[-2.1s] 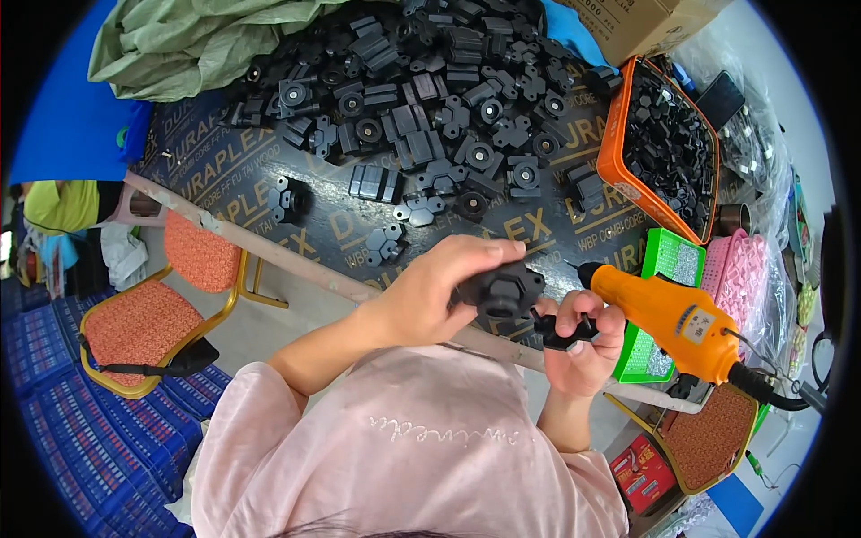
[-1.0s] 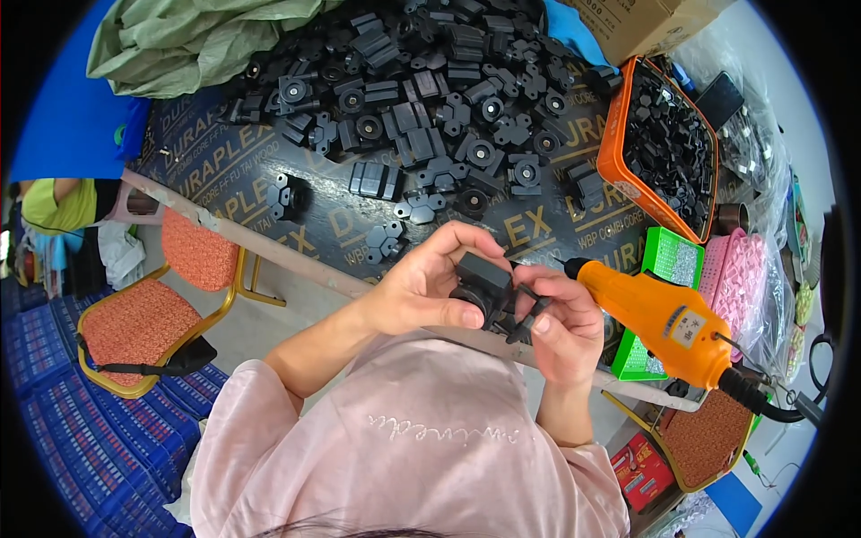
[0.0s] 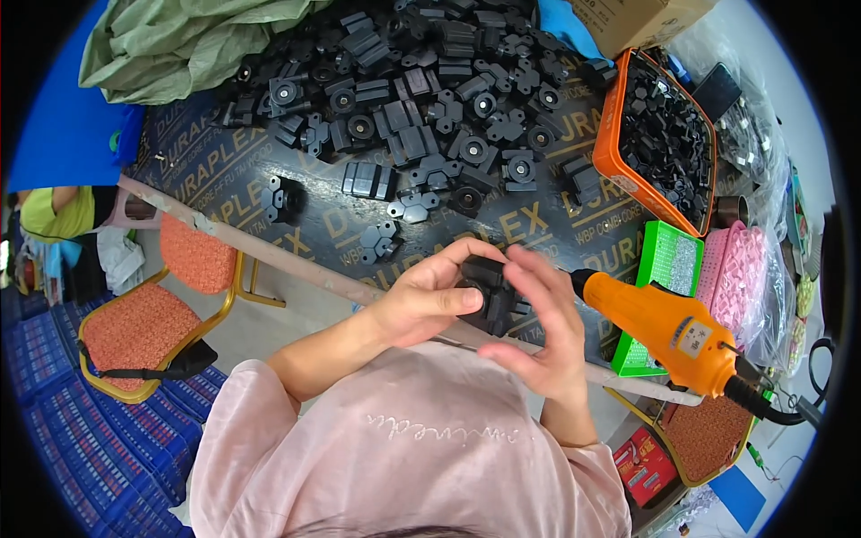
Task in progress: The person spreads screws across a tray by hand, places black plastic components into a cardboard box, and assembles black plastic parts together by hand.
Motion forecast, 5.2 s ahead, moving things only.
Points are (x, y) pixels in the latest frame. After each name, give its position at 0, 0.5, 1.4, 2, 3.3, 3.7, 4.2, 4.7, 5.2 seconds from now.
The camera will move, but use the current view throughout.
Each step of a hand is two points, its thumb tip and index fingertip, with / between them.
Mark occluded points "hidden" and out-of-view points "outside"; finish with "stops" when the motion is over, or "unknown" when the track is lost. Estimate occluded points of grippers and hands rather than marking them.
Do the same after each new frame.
black plastic housing: (484, 293) (460, 281) (476, 297) (467, 274) stops
black pronged clamp plate: (506, 299) (543, 288) (505, 297) hidden hidden hidden hidden hidden hidden
black plastic housing: (467, 198) (467, 198) (467, 198) (467, 198) (494, 210) (469, 229) (416, 221) (408, 209) (495, 192)
black pronged clamp plate: hidden hidden hidden hidden (689, 159) (582, 235) (591, 238) (591, 212) (561, 229)
left hand: (475, 295)/(501, 255) (471, 315)/(463, 266) (476, 318)/(489, 307) (473, 317)/(480, 243) (464, 213)/(496, 165) (480, 271)/(477, 194) (405, 279)/(404, 199) (395, 254)/(404, 172) (476, 224)/(504, 154)
right hand: (483, 344)/(512, 271) (534, 330)/(551, 255) (472, 342)/(514, 262) (501, 343)/(509, 303) (679, 155)/(683, 146) (565, 259)/(574, 225) (581, 265)/(597, 228) (592, 232)/(598, 204) (583, 232)/(565, 202)

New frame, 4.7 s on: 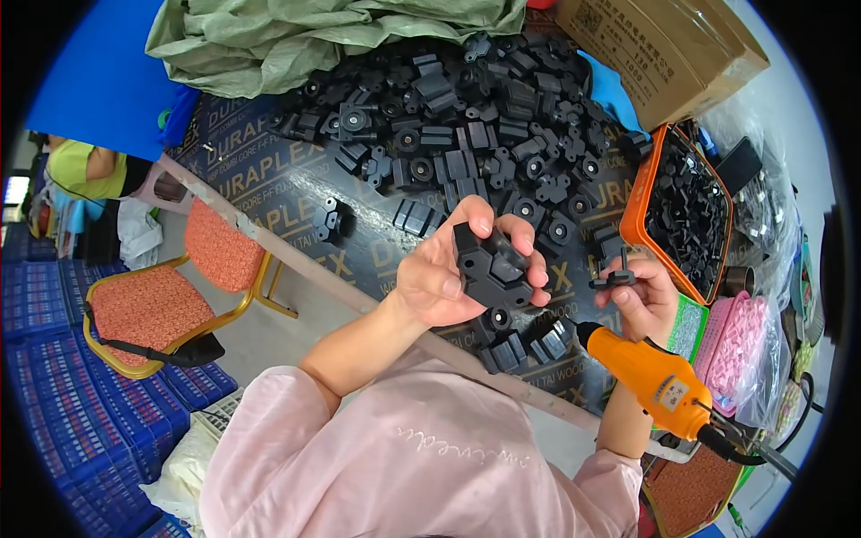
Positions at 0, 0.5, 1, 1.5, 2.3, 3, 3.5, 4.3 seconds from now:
black plastic housing: (491, 268) (552, 262) (548, 245) (562, 259) (568, 275) (559, 293) (551, 289) hidden
black pronged clamp plate: (613, 278) (589, 292) (622, 241) (595, 276) (578, 272) (568, 303) hidden hidden
black plastic housing: (526, 211) hidden hidden hidden hidden hidden (538, 240) (565, 249)
black pronged clamp plate: hidden hidden hidden hidden hidden hidden (684, 232) (607, 305)
left hand: (455, 296)/(476, 229) (523, 280)/(552, 222) (537, 279)/(520, 234) (556, 271)/(552, 249) (554, 288)/(564, 276) (511, 233)/(522, 201) (539, 260)/(541, 209) (538, 268)/(572, 215)
right hand: (612, 296)/(620, 272) (606, 297)/(596, 270) (631, 255)/(621, 225) (608, 280)/(597, 252) (575, 291)/(577, 229) (569, 309)/(568, 269) (681, 233)/(688, 222) (615, 322)/(629, 300)

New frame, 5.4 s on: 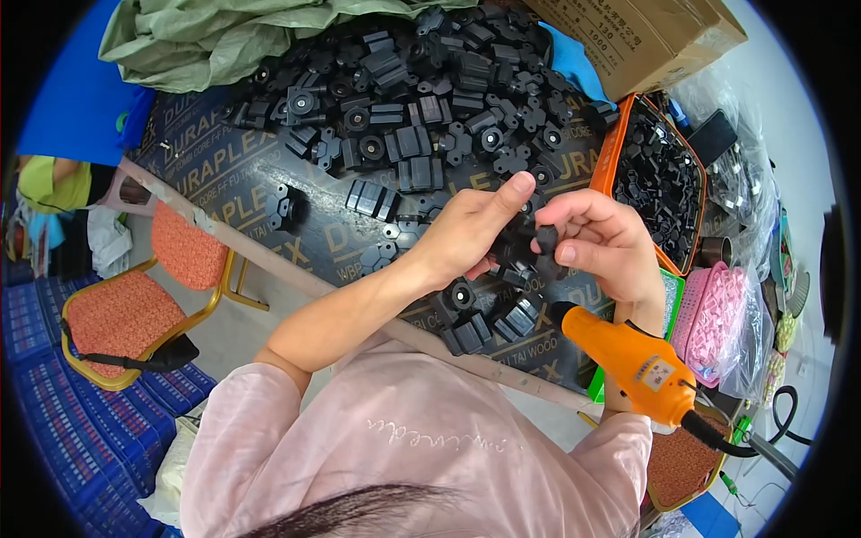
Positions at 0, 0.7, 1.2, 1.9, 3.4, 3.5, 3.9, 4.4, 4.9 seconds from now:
black plastic housing: (513, 239) (515, 249) (519, 249) (532, 210) (561, 300) stops
black pronged clamp plate: (546, 252) (540, 253) (533, 248) (559, 219) hidden hidden hidden hidden hidden
black plastic housing: hidden hidden hidden hidden (521, 230) (521, 233) (524, 237) (517, 189) (529, 213)
black pronged clamp plate: hidden hidden hidden hidden (660, 193) (652, 203) (609, 250) (566, 224) (570, 252)
left hand: (517, 169)/(525, 238) (528, 177)/(524, 247) (540, 195)/(517, 232) (543, 229)/(542, 187) (506, 275)/(539, 191) (505, 272)/(541, 192) (505, 277)/(544, 193) (477, 168)/(521, 156) (501, 170)/(538, 194)
right hand: (561, 256)/(542, 211) (550, 258)/(536, 219) (538, 254)/(530, 224) (539, 247)/(546, 182) (668, 198)/(667, 171) (666, 205)/(665, 175) (617, 263)/(624, 230) (579, 231)/(574, 198) (582, 269)/(578, 249)

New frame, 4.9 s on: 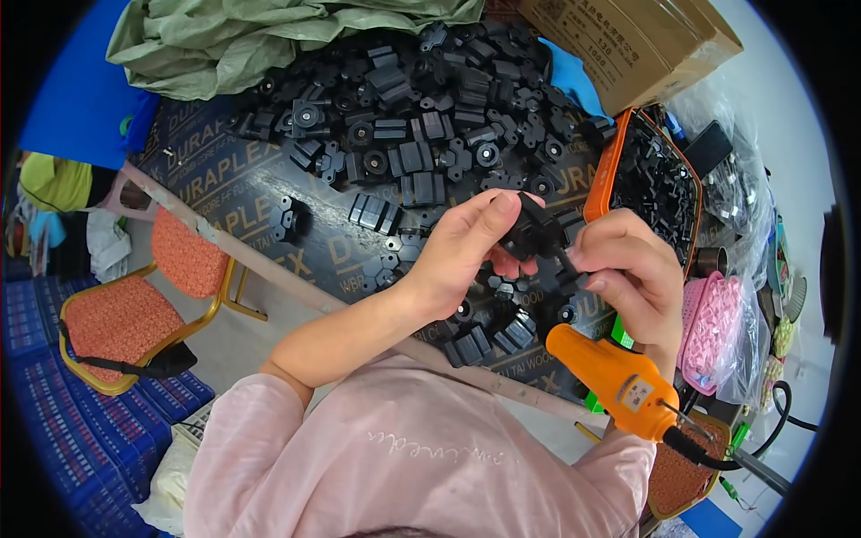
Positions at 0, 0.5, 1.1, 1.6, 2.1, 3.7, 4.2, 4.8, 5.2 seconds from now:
black plastic housing: (530, 229) (532, 239) (543, 237) (518, 249) (550, 287) stops
black pronged clamp plate: (570, 266) (572, 263) (564, 243) (539, 252) hidden hidden hidden hidden hidden
black plastic housing: hidden hidden hidden (417, 247) (417, 247) (494, 230) (505, 228) (510, 225) (505, 220)
black pronged clamp plate: hidden hidden hidden hidden hidden (607, 202) (583, 213) (567, 217) (549, 215)
black plastic housing: (382, 272) (382, 272) (382, 272) (382, 272) hidden hidden hidden (481, 296) (480, 297)
left hand: (505, 187)/(539, 210) (514, 187)/(538, 236) (549, 215)/(550, 226) (542, 283)/(540, 229) (416, 278)/(413, 214) (500, 253)/(499, 188) (506, 251)/(497, 186) (511, 237)/(526, 205) (518, 240)/(520, 189)
right hand: (582, 283)/(578, 264) (587, 264)/(578, 243) (545, 276)/(545, 207) (525, 284)/(522, 224) (577, 303)/(568, 269) (613, 195)/(611, 174) (586, 213)/(579, 191) (561, 214)/(570, 196) (549, 234)/(559, 200)

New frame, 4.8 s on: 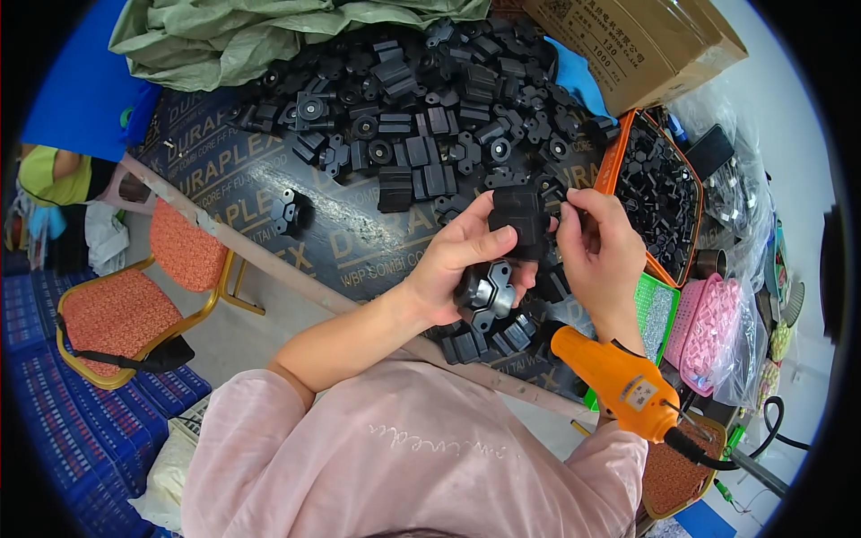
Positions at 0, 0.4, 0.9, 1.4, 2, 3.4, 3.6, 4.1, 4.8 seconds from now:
black plastic housing: (517, 222) (512, 216) (524, 220) (508, 308) (497, 302) stops
black pronged clamp plate: (570, 215) (553, 213) (552, 220) hidden hidden hidden hidden hidden hidden
black plastic housing: (486, 292) (486, 293) (490, 293) (485, 273) (480, 252) (505, 258) (505, 255) (509, 261) (512, 265)
black pronged clamp plate: hidden hidden hidden hidden hidden (559, 281) (559, 277) (535, 268) hidden
left hand: (516, 234)/(529, 202) (522, 236)/(524, 186) (531, 241)/(531, 193) (497, 324)/(527, 277) (463, 216)/(487, 221) (519, 316)/(525, 233) (519, 314)/(526, 232) (532, 296)/(519, 249) (551, 210)/(568, 191)
right hand: (565, 211)/(574, 195) (552, 231)/(563, 198) (542, 257)/(554, 210) (625, 194)/(624, 183) (633, 209)/(636, 198) (575, 280)/(564, 249) (572, 278)/(561, 247) (533, 270)/(542, 238) (626, 197)/(631, 188)

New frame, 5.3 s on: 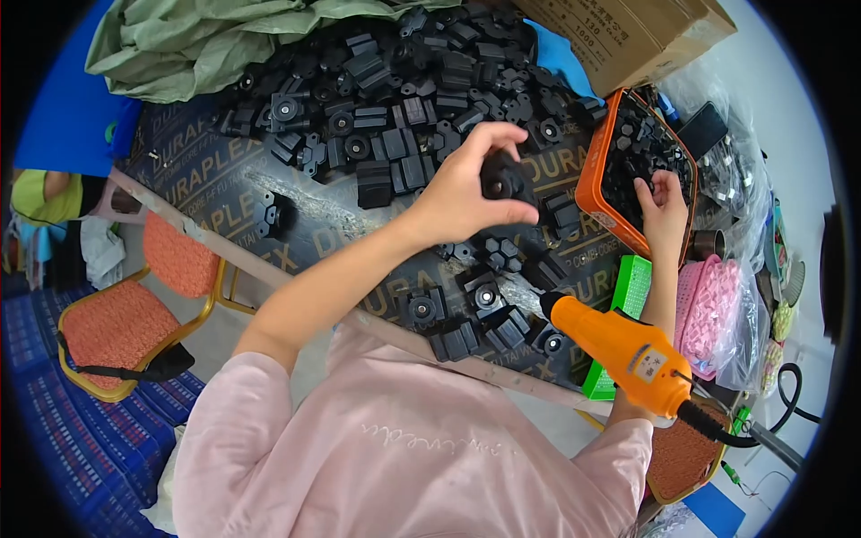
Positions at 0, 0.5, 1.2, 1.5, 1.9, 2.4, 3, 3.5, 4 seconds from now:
black plastic housing: (503, 180) (496, 227) (471, 191) (492, 208) (508, 244) (483, 207) (496, 213) (504, 224) (502, 234)
black pronged clamp plate: hidden (630, 191) (604, 201) (607, 194) (614, 234) (590, 254) (536, 230) (531, 247) (524, 248)
left hand: (531, 223)/(524, 141) (499, 298)/(504, 171) (411, 150)/(513, 189) (441, 190)/(508, 174) (511, 289)/(531, 210) (466, 184)/(496, 174) (456, 159)/(518, 215) (510, 171)/(517, 236) (518, 185)/(511, 247)
right hand: (638, 180)/(651, 182) (638, 187)/(635, 174) (611, 202)/(596, 186) (612, 207)/(593, 178) (613, 258)/(596, 202) (575, 287)/(578, 248) (533, 258)/(534, 232) (567, 272)/(542, 263) (562, 264)/(539, 251)

